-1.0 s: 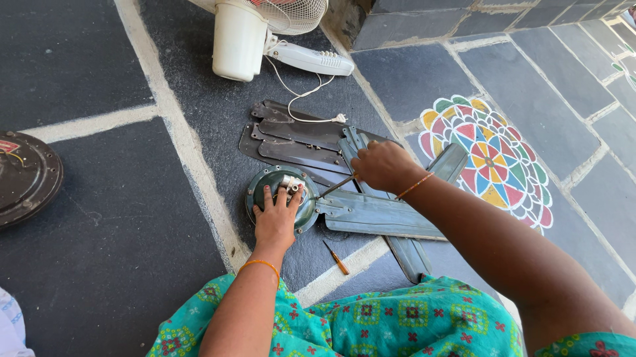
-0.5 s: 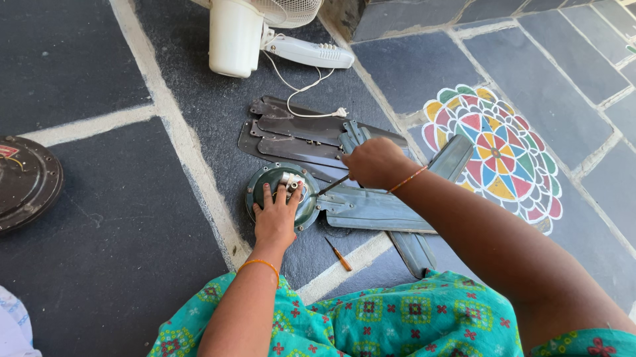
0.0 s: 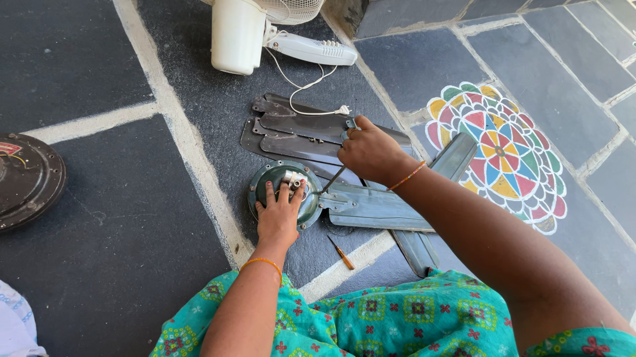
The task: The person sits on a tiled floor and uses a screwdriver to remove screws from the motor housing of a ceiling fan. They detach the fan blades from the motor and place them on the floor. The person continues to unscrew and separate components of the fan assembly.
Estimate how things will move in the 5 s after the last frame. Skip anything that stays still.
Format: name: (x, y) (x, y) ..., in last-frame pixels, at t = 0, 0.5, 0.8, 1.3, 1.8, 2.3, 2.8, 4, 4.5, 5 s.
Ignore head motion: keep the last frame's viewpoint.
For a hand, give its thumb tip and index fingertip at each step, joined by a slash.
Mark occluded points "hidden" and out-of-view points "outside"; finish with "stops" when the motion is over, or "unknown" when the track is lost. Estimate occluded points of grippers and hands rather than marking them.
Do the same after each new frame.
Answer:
long metal screwdriver: (341, 172) (345, 172) (347, 174) (346, 176) (337, 179) (342, 176) (346, 173) (338, 185) (340, 180) (340, 186)
right hand: (350, 157)/(360, 160) (355, 160)/(367, 158) (355, 174)/(370, 165) (355, 181)/(369, 170) (350, 168)/(359, 168) (353, 160)/(362, 163) (366, 162)/(369, 164) (350, 174)/(357, 175) (348, 166)/(360, 167) (353, 175)/(360, 175)

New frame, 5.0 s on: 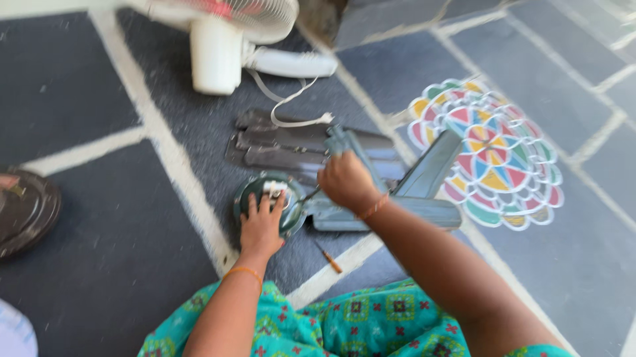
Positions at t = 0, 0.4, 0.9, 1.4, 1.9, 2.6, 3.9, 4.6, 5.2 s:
green ceiling fan motor with one attached blade: (271, 204) (276, 209) (277, 208) (276, 209) (277, 208) (274, 206) (259, 198) (280, 229) (290, 248)
long metal screwdriver: (317, 190) (391, 243) (397, 222) (380, 202) (398, 229) (377, 198) (314, 148) (326, 179) (330, 183)
left hand: (283, 241)/(283, 191) (290, 222)/(287, 183) (284, 207)/(282, 190) (278, 202)/(278, 193) (278, 203)/(278, 193) (273, 203)/(270, 192) (271, 197)/(266, 192) (292, 229)/(291, 228) (304, 247)/(298, 243)
right hand: (328, 179)/(336, 178) (400, 246)/(413, 237) (404, 225)/(417, 224) (387, 208)/(402, 213) (399, 228)/(420, 248) (382, 203)/(394, 223) (316, 151)/(328, 167) (330, 185)/(340, 201) (337, 192)/(341, 207)

